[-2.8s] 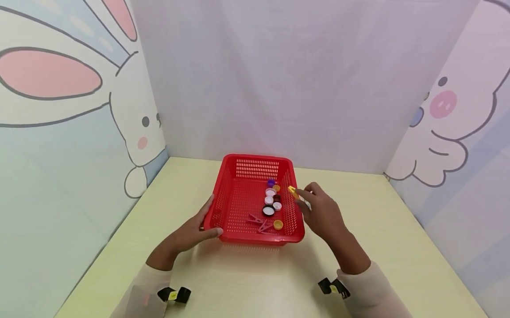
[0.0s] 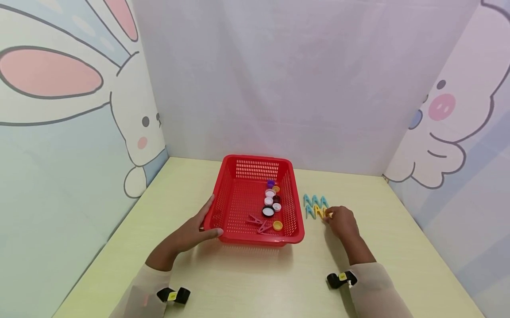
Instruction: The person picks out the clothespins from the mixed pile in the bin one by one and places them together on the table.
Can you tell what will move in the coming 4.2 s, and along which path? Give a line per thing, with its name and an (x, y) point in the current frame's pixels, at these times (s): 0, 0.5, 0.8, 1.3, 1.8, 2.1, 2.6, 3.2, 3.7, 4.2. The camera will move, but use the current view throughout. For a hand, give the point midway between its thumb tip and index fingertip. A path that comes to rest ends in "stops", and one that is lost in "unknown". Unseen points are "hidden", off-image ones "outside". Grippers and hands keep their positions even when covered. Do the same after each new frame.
right hand: (328, 219) (329, 220) (329, 220) (330, 216) (329, 210) (328, 205) (317, 198) (295, 200) (278, 211) (270, 221)

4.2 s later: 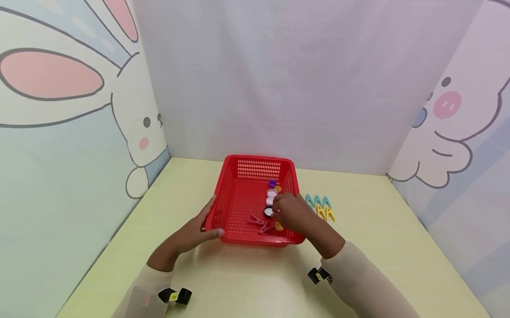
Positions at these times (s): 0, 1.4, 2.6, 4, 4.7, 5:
red clothespin: (266, 227) (266, 227) (266, 220) (264, 212) (273, 202) (283, 197)
right hand: (272, 221) (274, 238) (267, 228) (265, 223) (273, 214) (282, 210)

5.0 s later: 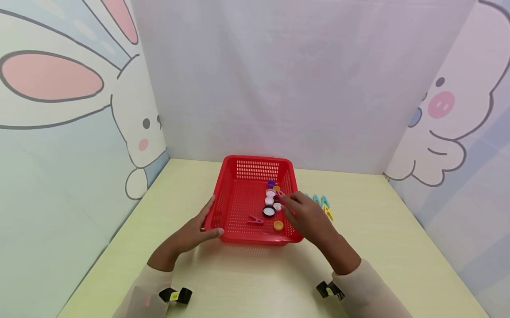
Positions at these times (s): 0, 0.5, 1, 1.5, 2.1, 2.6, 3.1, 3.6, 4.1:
red clothespin: (281, 196) (302, 194) (313, 195) (316, 211) (314, 220) stops
right hand: (281, 209) (301, 203) (311, 202) (314, 220) (313, 229) (312, 231) (312, 233) (314, 226) (315, 215)

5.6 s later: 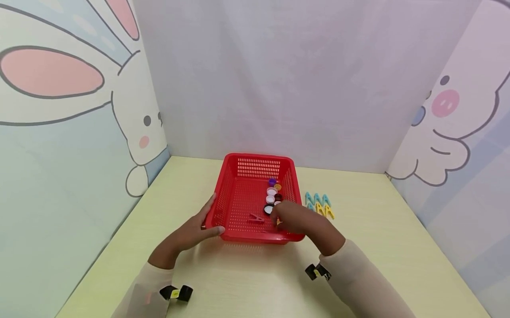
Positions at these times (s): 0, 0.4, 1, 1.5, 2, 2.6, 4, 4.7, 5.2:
red clothespin: hidden hidden hidden hidden hidden hidden (265, 224) (272, 218) (276, 214)
right hand: (274, 234) (272, 240) (265, 236) (262, 234) (261, 234) (263, 238) (264, 234) (272, 223) (274, 223)

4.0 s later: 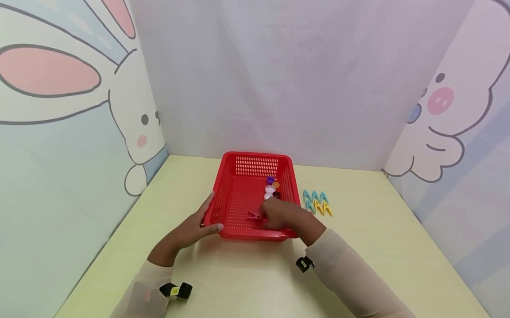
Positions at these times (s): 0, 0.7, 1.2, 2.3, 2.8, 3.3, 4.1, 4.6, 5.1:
red clothespin: (264, 222) (271, 216) (274, 212) (276, 205) (291, 197) (314, 197) (326, 212) (324, 216) (323, 218)
right hand: (263, 232) (271, 221) (272, 221) (277, 214) (293, 207) (315, 203) (323, 220) (322, 223) (324, 226)

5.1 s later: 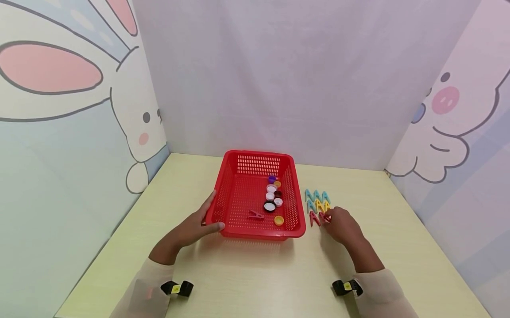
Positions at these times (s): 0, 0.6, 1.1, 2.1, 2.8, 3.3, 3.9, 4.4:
right hand: (325, 226) (325, 229) (325, 229) (324, 222) (312, 212) (297, 201) (267, 211) (255, 221)

